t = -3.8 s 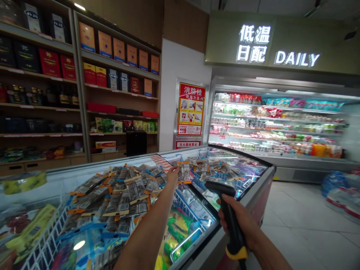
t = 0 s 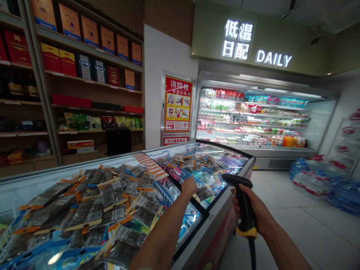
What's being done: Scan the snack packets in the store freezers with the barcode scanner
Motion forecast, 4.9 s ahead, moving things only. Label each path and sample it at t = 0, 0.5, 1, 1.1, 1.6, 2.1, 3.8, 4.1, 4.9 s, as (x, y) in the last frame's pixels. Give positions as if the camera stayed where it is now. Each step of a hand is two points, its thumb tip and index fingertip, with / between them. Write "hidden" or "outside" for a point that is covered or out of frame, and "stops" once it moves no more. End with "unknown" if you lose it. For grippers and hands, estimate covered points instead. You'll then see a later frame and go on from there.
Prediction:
black and yellow barcode scanner: (244, 204) (240, 205) (211, 212) (209, 210) (214, 201) (225, 195) (206, 196) (195, 198) (214, 173)
dark snack packet with orange trim: (196, 192) (188, 174) (172, 169) (170, 169) hidden hidden hidden hidden hidden
left hand: (197, 187)/(196, 184) (189, 171)/(188, 173) (168, 168)/(169, 167) (167, 168)/(166, 166) (149, 172)/(150, 168) (154, 167)/(154, 161) (170, 163)/(167, 158) unknown
right hand: (238, 185)/(233, 191) (233, 186)/(229, 193) (204, 189)/(201, 198) (201, 188)/(199, 197) (208, 183)/(206, 191) (220, 181)/(218, 186) (200, 178)/(198, 185) (190, 180)/(187, 186) (211, 162)/(210, 167)

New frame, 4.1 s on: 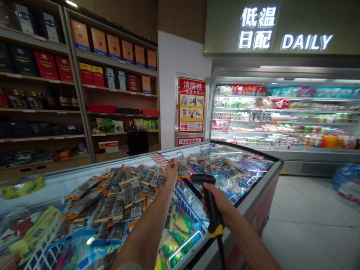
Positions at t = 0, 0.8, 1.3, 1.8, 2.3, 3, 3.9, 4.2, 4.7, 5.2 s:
black and yellow barcode scanner: (210, 204) (231, 177) (232, 177) (202, 171) (196, 183) (208, 178) (215, 180) (217, 180) (222, 180) (221, 171)
dark snack packet with blue trim: hidden hidden (212, 170) (191, 167) (168, 163) (177, 161) (182, 162) (183, 163) (184, 164) hidden
right hand: (204, 185)/(201, 190) (228, 166)/(226, 171) (230, 166)/(228, 171) (199, 161)/(198, 167) (190, 169)/(189, 177) (202, 163)/(199, 171) (209, 164)/(208, 172) (212, 164)/(209, 172) (215, 163)/(213, 171) (216, 159)/(216, 165)

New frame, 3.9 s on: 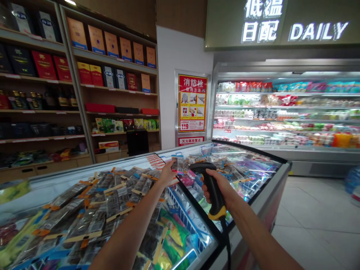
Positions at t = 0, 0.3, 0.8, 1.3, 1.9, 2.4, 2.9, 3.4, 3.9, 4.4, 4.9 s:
black and yellow barcode scanner: (213, 190) (215, 190) (221, 190) (220, 177) (208, 177) (212, 180) (209, 181) (211, 183) (217, 184) (220, 184) (223, 182)
left hand: (175, 172)/(176, 160) (177, 172)/(177, 161) (181, 174)/(181, 163) (154, 168)/(151, 169) (179, 165)/(179, 161) unknown
right hand: (206, 170)/(204, 180) (209, 169)/(205, 179) (213, 169)/(210, 179) (215, 163)/(214, 170) (205, 165)/(204, 171) (208, 166)/(206, 173) (204, 166)/(202, 174) (206, 167)/(204, 175) (212, 168)/(210, 176) (215, 169)/(213, 176) (218, 168)/(216, 175)

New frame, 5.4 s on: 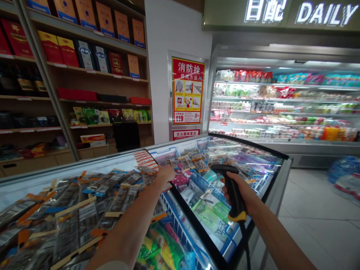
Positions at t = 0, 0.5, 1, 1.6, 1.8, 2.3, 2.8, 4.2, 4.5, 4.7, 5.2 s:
black and yellow barcode scanner: (233, 192) (231, 199) (227, 207) (226, 209) (231, 207) (239, 211) (254, 204) (239, 207) (238, 208) (240, 206) (254, 195)
dark snack packet in clear wrap: hidden (181, 172) (183, 168) (179, 168) (166, 167) hidden hidden hidden hidden hidden hidden
dark snack packet with tan trim: hidden hidden hidden hidden hidden hidden (183, 164) (176, 172) (161, 187) (163, 193) hidden
left hand: (176, 172)/(175, 172) (179, 180)/(179, 171) (183, 177)/(181, 164) (179, 177)/(178, 162) (165, 174)/(164, 161) (143, 177)/(141, 173) (190, 172)/(187, 167) (173, 181)/(176, 168) (157, 197)/(161, 188) (159, 196)/(161, 193) (201, 175)/(201, 166)
right hand: (226, 174)/(223, 182) (224, 177)/(220, 185) (219, 182)/(214, 193) (217, 183)/(213, 195) (222, 182)/(218, 193) (230, 186)/(226, 196) (246, 182)/(242, 191) (230, 181)/(227, 192) (229, 183)/(227, 194) (231, 183)/(229, 193) (247, 175)/(244, 183)

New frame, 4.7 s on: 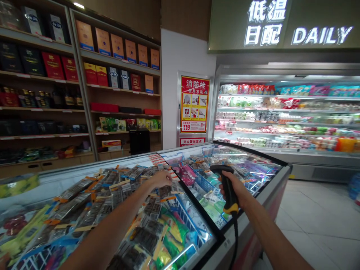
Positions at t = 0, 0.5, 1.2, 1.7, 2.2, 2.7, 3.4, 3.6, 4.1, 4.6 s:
black and yellow barcode scanner: (228, 187) (241, 184) (241, 185) (234, 188) (234, 186) (236, 186) (232, 184) (228, 186) stops
dark snack packet with orange trim: hidden (204, 168) (204, 164) (197, 162) (177, 173) hidden hidden hidden hidden hidden
left hand: (171, 183)/(173, 183) (204, 173)/(204, 167) (203, 170)/(204, 164) (193, 170)/(195, 162) (175, 177)/(178, 174) (173, 176)/(172, 175) (199, 173)/(200, 173) (199, 176)/(197, 170) (196, 173)/(196, 166) (192, 174)/(193, 165)
right hand: (222, 172)/(221, 180) (236, 170)/(234, 176) (235, 170)/(233, 177) (227, 171)/(224, 178) (227, 170)/(226, 178) (231, 170)/(228, 178) (227, 171)/(225, 177) (223, 171)/(222, 178) stops

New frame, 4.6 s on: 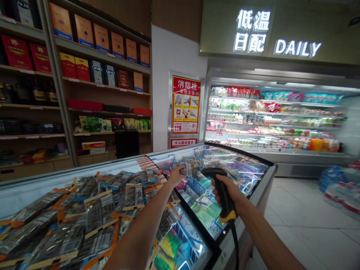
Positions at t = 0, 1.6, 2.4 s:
black and yellow barcode scanner: (223, 194) (227, 185) (222, 191)
dark snack packet with blue trim: (186, 170) (181, 209) (181, 209)
left hand: (185, 178)/(186, 168) (185, 177)/(189, 176) (192, 180)/(190, 176)
right hand: (216, 176)/(214, 184) (222, 171)/(220, 178) (216, 175)/(214, 183)

